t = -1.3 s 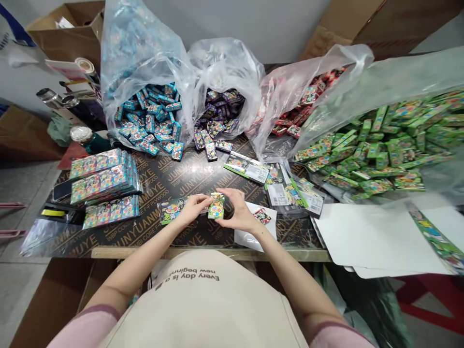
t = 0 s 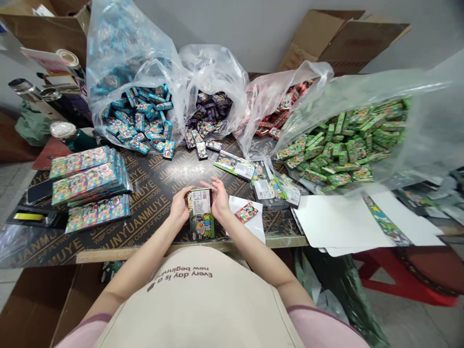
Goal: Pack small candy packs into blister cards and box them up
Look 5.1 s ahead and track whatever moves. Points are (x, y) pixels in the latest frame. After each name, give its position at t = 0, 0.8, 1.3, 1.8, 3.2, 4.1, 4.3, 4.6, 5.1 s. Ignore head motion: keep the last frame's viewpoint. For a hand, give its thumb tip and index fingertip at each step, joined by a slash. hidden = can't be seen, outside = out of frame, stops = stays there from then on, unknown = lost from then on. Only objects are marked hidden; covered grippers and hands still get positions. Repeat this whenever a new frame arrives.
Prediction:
clear sleeve with printed card: (201, 214) (203, 214) (207, 216) (205, 216) (205, 216) (190, 204) (190, 204) (190, 204) (187, 209)
left hand: (192, 187)/(193, 187) (201, 188)/(199, 188) (204, 194)/(202, 194) (205, 195)/(209, 194) (204, 195)/(206, 193) (234, 204)/(233, 206) (234, 202)/(233, 208) (229, 198)/(229, 202) (186, 228)/(207, 208)
right hand: (211, 184)/(213, 180) (208, 186)/(210, 188) (215, 190)/(212, 193) (250, 199)/(251, 201) (209, 188)/(209, 184) (235, 202)/(235, 204) (238, 200)/(235, 203) (243, 201)/(240, 203) (224, 192)/(226, 184)

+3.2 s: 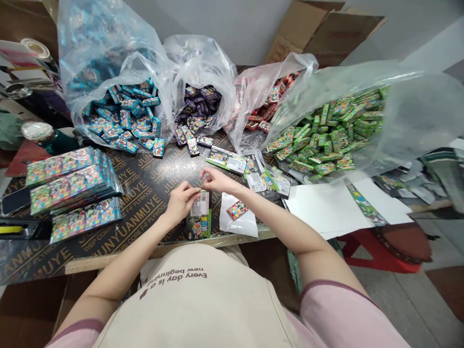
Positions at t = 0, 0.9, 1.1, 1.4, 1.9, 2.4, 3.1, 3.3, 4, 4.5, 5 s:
clear sleeve with printed card: (199, 214) (184, 202) (184, 202) (184, 202) (181, 208) (189, 211) (183, 218) (183, 220) (180, 221) (136, 209) (89, 218)
left hand: (197, 192)/(199, 191) (228, 200)/(227, 202) (228, 197)/(227, 203) (222, 194)/(222, 197) (181, 227)/(202, 206) (194, 194)/(187, 178) (184, 204)/(187, 203) (182, 204)/(186, 205) (183, 203)/(179, 204) (137, 218)/(136, 209) (152, 210)/(146, 200)
right hand: (202, 185)/(202, 181) (229, 197)/(228, 199) (231, 195)/(229, 198) (236, 196)/(233, 198) (218, 189)/(219, 180) (201, 187)/(204, 179) (194, 203)/(191, 199) (195, 193)/(193, 190) (179, 199)/(185, 197) (212, 187)/(213, 182) (242, 220)/(234, 207)

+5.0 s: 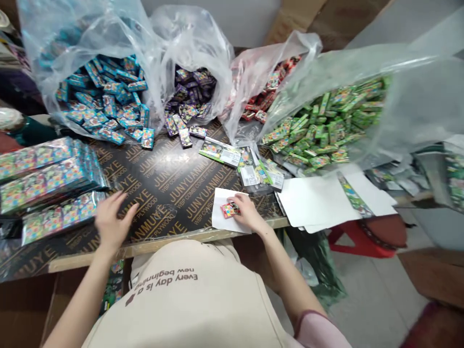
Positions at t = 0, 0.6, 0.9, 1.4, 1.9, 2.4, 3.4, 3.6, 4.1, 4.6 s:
white paper sheet: (231, 211) (220, 204) (226, 183) (213, 207) (211, 215) (209, 216) (214, 219) (219, 217) (219, 217) (212, 199)
red candy pack: (230, 210) (241, 204) (254, 207) hidden hidden hidden hidden hidden hidden (241, 203)
left hand: (141, 206)/(134, 195) (214, 194)/(212, 199) (227, 209)/(227, 207) (208, 194)/(205, 197) (212, 200)/(207, 203) (212, 201)/(208, 204) (207, 196)/(205, 200) (209, 195)/(206, 200) (210, 194)/(205, 198) (197, 182)/(190, 186)
right hand: (235, 214)/(228, 201) (237, 209)/(241, 196) (233, 192)/(230, 182) (222, 195)/(225, 198) (220, 201)/(223, 202) (221, 200)/(221, 202) (218, 197)/(220, 198) (219, 193)/(218, 196) (221, 192)/(217, 180) (244, 208)/(245, 196)

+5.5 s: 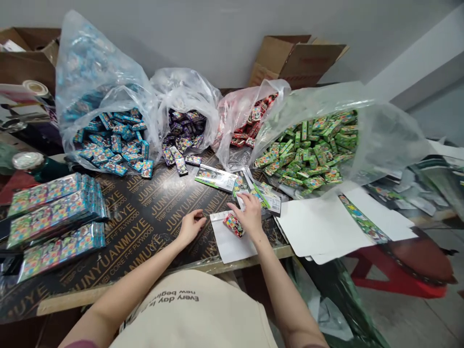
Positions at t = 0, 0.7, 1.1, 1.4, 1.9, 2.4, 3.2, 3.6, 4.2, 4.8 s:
clear sleeve with printed card: (216, 179) (162, 204) (164, 234) (164, 239) (166, 231) (169, 219) (184, 233) (181, 237) (182, 241) (171, 221)
left hand: (207, 219)/(205, 212) (169, 200)/(179, 199) (168, 228)/(182, 219) (171, 234)/(180, 223) (164, 216)/(171, 219) (163, 210)/(162, 219) (176, 222)/(175, 211) (173, 212)/(173, 210) (175, 220)/(175, 220) (142, 208)/(142, 206)
right hand: (230, 203)/(235, 195) (170, 222)/(165, 209) (171, 209)/(178, 202) (174, 230)/(170, 216) (174, 211)/(173, 202) (172, 228)/(172, 219) (194, 202)/(188, 203) (188, 209)/(186, 207) (184, 215)/(185, 215) (160, 192)/(155, 187)

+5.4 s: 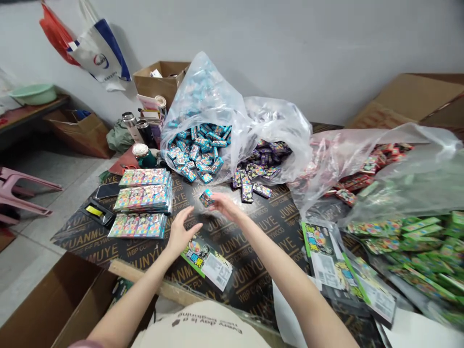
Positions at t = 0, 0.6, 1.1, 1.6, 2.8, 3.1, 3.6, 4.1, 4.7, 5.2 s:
clear sleeve with printed card: (205, 260) (205, 260) (205, 258) (204, 256) (203, 239) (203, 239) (200, 239) (205, 241) stops
blue candy pack: (207, 198) (232, 241) (250, 253) (244, 262) hidden hidden hidden hidden hidden hidden
purple candy pack: (247, 192) (247, 192) (247, 192) (247, 192) (224, 227) (234, 239) (234, 240) (230, 239) hidden hidden
left hand: (201, 224)/(197, 210) (231, 241)/(228, 235) (216, 273)/(226, 235) (222, 274)/(227, 242) (230, 237)/(226, 227) (238, 237)/(231, 243) (210, 256)/(216, 223) (217, 252)/(219, 221) (216, 252)/(234, 244) (219, 252)/(233, 247)
right hand: (210, 196)/(204, 197) (233, 254)/(235, 226) (246, 265)/(254, 243) (242, 274)/(245, 251) (234, 223)/(235, 233) (234, 254)/(240, 223) (233, 254)/(236, 231) (241, 243)/(245, 222) (321, 190)/(329, 179) (311, 217)/(312, 211)

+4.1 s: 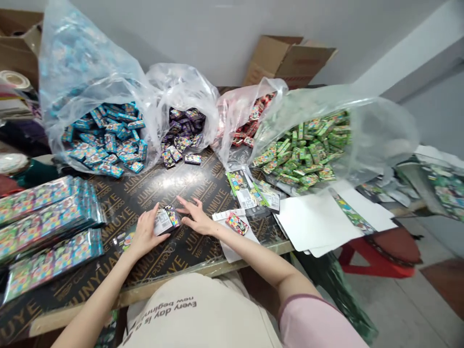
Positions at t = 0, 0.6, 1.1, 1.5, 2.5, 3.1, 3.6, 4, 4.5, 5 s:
clear sleeve with printed card: (147, 230) (154, 227) (152, 229) (156, 228) (152, 236) (149, 237) (161, 232) (160, 232) (160, 232) (151, 236)
red candy pack: hidden hidden (234, 164) (212, 189) (205, 195) (187, 212) (186, 224) hidden hidden hidden
red candy pack: hidden hidden (225, 164) (195, 184) stops
green candy pack: hidden hidden hidden hidden hidden hidden hidden hidden (275, 165) (183, 211)
left hand: (166, 231)/(157, 204) (167, 232)/(181, 216) (170, 230)/(180, 219) (176, 230)/(175, 204) (184, 232)/(180, 208) (180, 231)/(175, 210) (169, 242)/(165, 208) (172, 236)/(168, 207) (177, 235)/(173, 210) (183, 211)/(187, 204)
right hand: (181, 213)/(180, 193) (234, 143)/(237, 132) (229, 166)/(230, 161) (188, 207)/(184, 206) (208, 194)/(207, 196) (189, 223)/(186, 202) (185, 240)/(183, 207) (239, 187)/(244, 179) (266, 167)/(274, 161) (188, 230)/(189, 196)

